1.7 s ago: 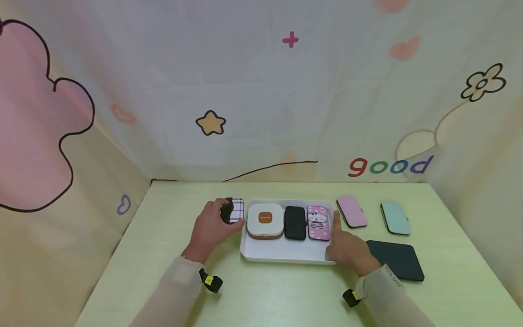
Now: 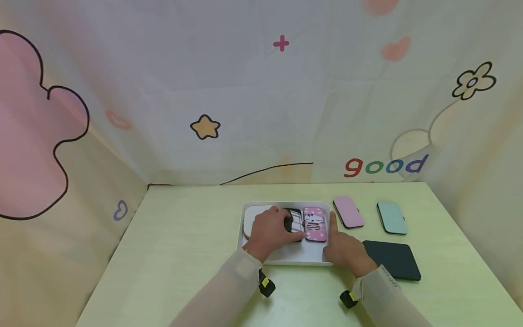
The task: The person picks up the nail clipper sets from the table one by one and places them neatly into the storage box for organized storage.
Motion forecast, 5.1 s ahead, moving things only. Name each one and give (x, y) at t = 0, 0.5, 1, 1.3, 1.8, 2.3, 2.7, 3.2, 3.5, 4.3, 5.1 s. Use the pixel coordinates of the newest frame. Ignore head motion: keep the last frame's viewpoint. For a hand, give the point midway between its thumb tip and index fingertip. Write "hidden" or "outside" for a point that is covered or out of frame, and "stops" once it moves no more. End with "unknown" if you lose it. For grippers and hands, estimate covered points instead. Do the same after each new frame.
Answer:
left hand: (295, 224) (294, 225) (296, 224) (295, 223) (294, 223) (285, 220) (275, 223) (275, 223) (270, 223) (260, 226) (250, 264)
right hand: (327, 226) (327, 226) (327, 227) (327, 227) (327, 226) (327, 226) (326, 226) (326, 226) (325, 225) (317, 216) (339, 277)

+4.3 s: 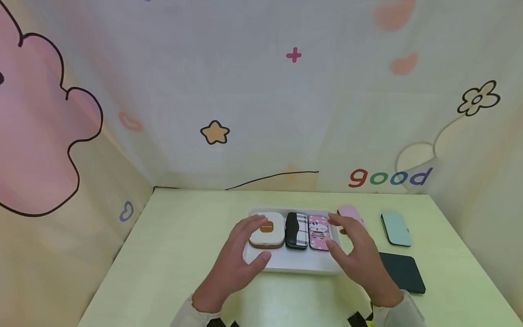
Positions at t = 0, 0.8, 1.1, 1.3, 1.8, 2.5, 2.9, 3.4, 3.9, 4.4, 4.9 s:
large dark green nail clipper case: (400, 272) (400, 272) (400, 272) (400, 272) (400, 272) (400, 272) (400, 272) (400, 272) (400, 272) (400, 272) (390, 268)
left hand: (269, 231) (266, 267) (260, 271) (262, 270) (259, 221) (250, 231) stops
right hand: (325, 223) (353, 283) (355, 286) (351, 284) (346, 276) (339, 258) (334, 254) (325, 221) (347, 208) (362, 251) (376, 263)

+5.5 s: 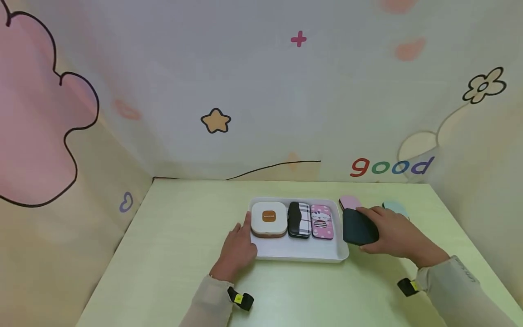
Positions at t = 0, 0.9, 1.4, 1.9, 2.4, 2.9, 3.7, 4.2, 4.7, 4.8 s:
large dark green nail clipper case: (369, 228) (280, 210) (272, 213) stops
right hand: (352, 224) (275, 208) (266, 209) (262, 212) (289, 195) (321, 194) (348, 211) stops

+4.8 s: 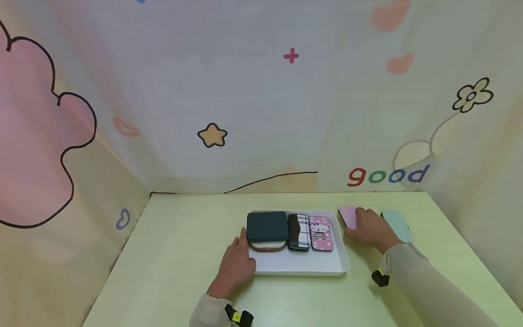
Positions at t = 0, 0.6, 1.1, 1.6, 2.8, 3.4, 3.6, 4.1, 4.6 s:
plain pink nail clipper case: (351, 219) (339, 216) (323, 221) (318, 226) (320, 228) stops
right hand: (346, 219) (335, 214) (321, 222) (316, 224) (317, 235) (319, 227) (328, 221) (365, 217) (386, 222)

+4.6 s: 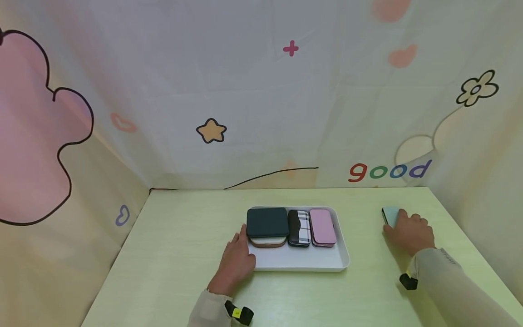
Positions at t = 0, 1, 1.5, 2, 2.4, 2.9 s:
mint green nail clipper case: (394, 219) (383, 220) (361, 214) (332, 213) (307, 217) hidden
right hand: (387, 218) (376, 219) (356, 212) (330, 211) (309, 216) unknown

